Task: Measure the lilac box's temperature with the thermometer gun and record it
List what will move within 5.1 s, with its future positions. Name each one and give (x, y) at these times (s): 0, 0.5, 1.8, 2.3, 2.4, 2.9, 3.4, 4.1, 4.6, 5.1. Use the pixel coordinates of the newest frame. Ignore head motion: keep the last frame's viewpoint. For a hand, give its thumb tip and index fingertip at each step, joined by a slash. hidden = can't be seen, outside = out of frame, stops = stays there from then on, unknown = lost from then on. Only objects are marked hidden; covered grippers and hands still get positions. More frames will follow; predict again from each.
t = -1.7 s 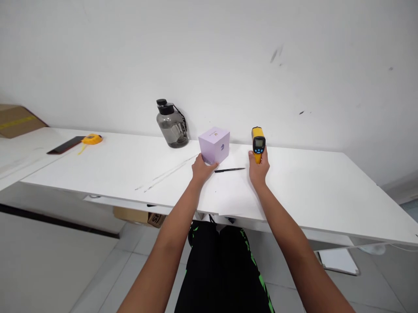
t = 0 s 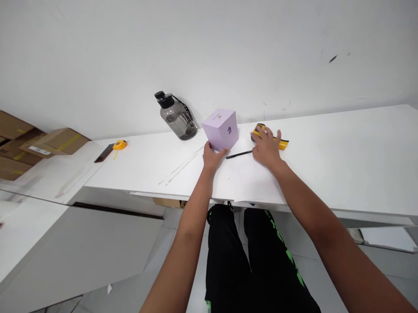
black pen: (239, 154) (239, 147) (247, 155) (253, 160) (255, 162) (251, 158) (270, 166) (264, 166) stops
white sheet of paper: (247, 174) (247, 174) (247, 174) (247, 174) (247, 174) (247, 174) (270, 192) stops
right hand: (253, 147)/(249, 137) (242, 150)/(243, 150) (232, 150)/(231, 156) (236, 157)/(234, 157) (234, 160)/(233, 158) (232, 152)/(237, 163) (251, 161)/(254, 172) (246, 168)/(250, 176) stops

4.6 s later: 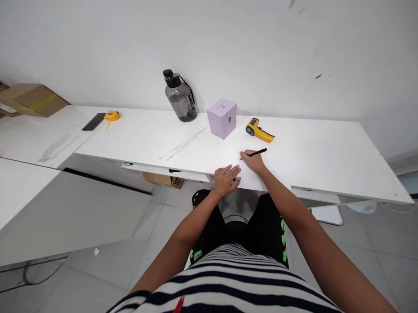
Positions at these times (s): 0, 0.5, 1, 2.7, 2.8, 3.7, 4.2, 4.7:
lilac box: (222, 117) (222, 117) (222, 117) (222, 112) (222, 113) (227, 108) (230, 107) (222, 111)
black pen: (254, 153) (254, 153) (255, 153) (242, 146) (235, 150) stops
left hand: (239, 177)/(240, 169) (238, 177)/(239, 169) (238, 178)/(240, 170) (227, 124)/(206, 112) (228, 124)/(207, 111) (230, 122)/(208, 109) (229, 117)/(211, 109) (214, 113)/(216, 114)
right hand: (240, 152)/(242, 159) (240, 152)/(241, 159) (241, 152)/(244, 159) (237, 138)/(233, 136) (237, 142)/(230, 139) (247, 135)/(253, 126) stops

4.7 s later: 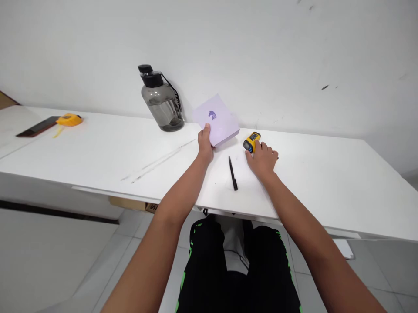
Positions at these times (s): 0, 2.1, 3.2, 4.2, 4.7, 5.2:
lilac box: (216, 121) hidden (230, 130) stops
right hand: (248, 151)/(256, 142) (255, 143)/(257, 134) (258, 143)/(257, 135) (256, 144)/(252, 135) (255, 143)/(248, 141) (261, 143)/(245, 144)

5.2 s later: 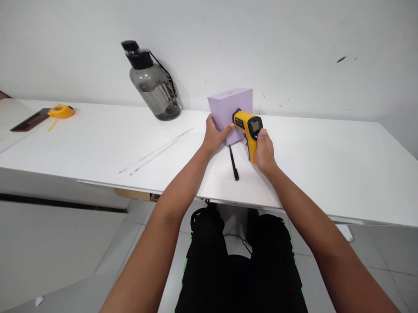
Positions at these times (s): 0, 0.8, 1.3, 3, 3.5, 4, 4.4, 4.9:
yellow thermometer gun: (249, 129) (249, 128) (249, 128) hidden (255, 120) (261, 121) (259, 120) (280, 113)

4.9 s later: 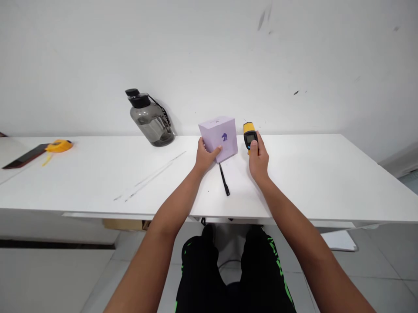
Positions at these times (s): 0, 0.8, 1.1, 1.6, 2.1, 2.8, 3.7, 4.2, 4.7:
lilac box: (219, 139) (214, 139) (212, 139) (208, 135) stops
yellow thermometer gun: (250, 137) (249, 144) (247, 147) (246, 145) (249, 148) stops
black pen: (224, 179) (224, 179) (224, 179) (224, 179) (226, 182) (230, 154) (250, 153) (246, 154) (245, 155)
right hand: (253, 141)/(253, 132) (243, 149)/(257, 138) (243, 152)/(256, 141) (243, 151)/(254, 141) (239, 157)/(236, 148) (242, 152)/(236, 147) (235, 152)/(240, 162) (232, 154)/(238, 164) (230, 156)/(236, 165)

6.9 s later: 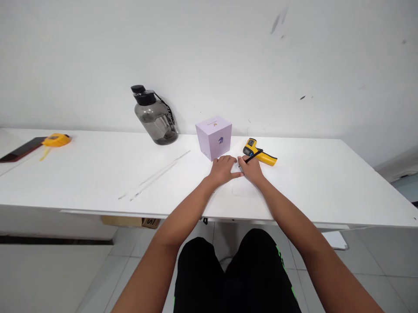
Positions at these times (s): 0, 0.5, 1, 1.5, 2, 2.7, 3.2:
black pen: (251, 157) (250, 163) (243, 163) (261, 141) (253, 141) (244, 163) (230, 171)
left hand: (242, 173)/(236, 163) (241, 173)/(236, 163) (241, 175)/(236, 164) (244, 175)/(237, 160) (243, 175)/(235, 154) (243, 176)/(237, 162) (241, 191)/(227, 163)
right hand: (239, 157)/(244, 166) (240, 154)/(239, 156) (246, 157)/(241, 149) (250, 148)/(247, 152) (245, 152)/(244, 157) (246, 154)/(241, 149) (236, 163)/(227, 156)

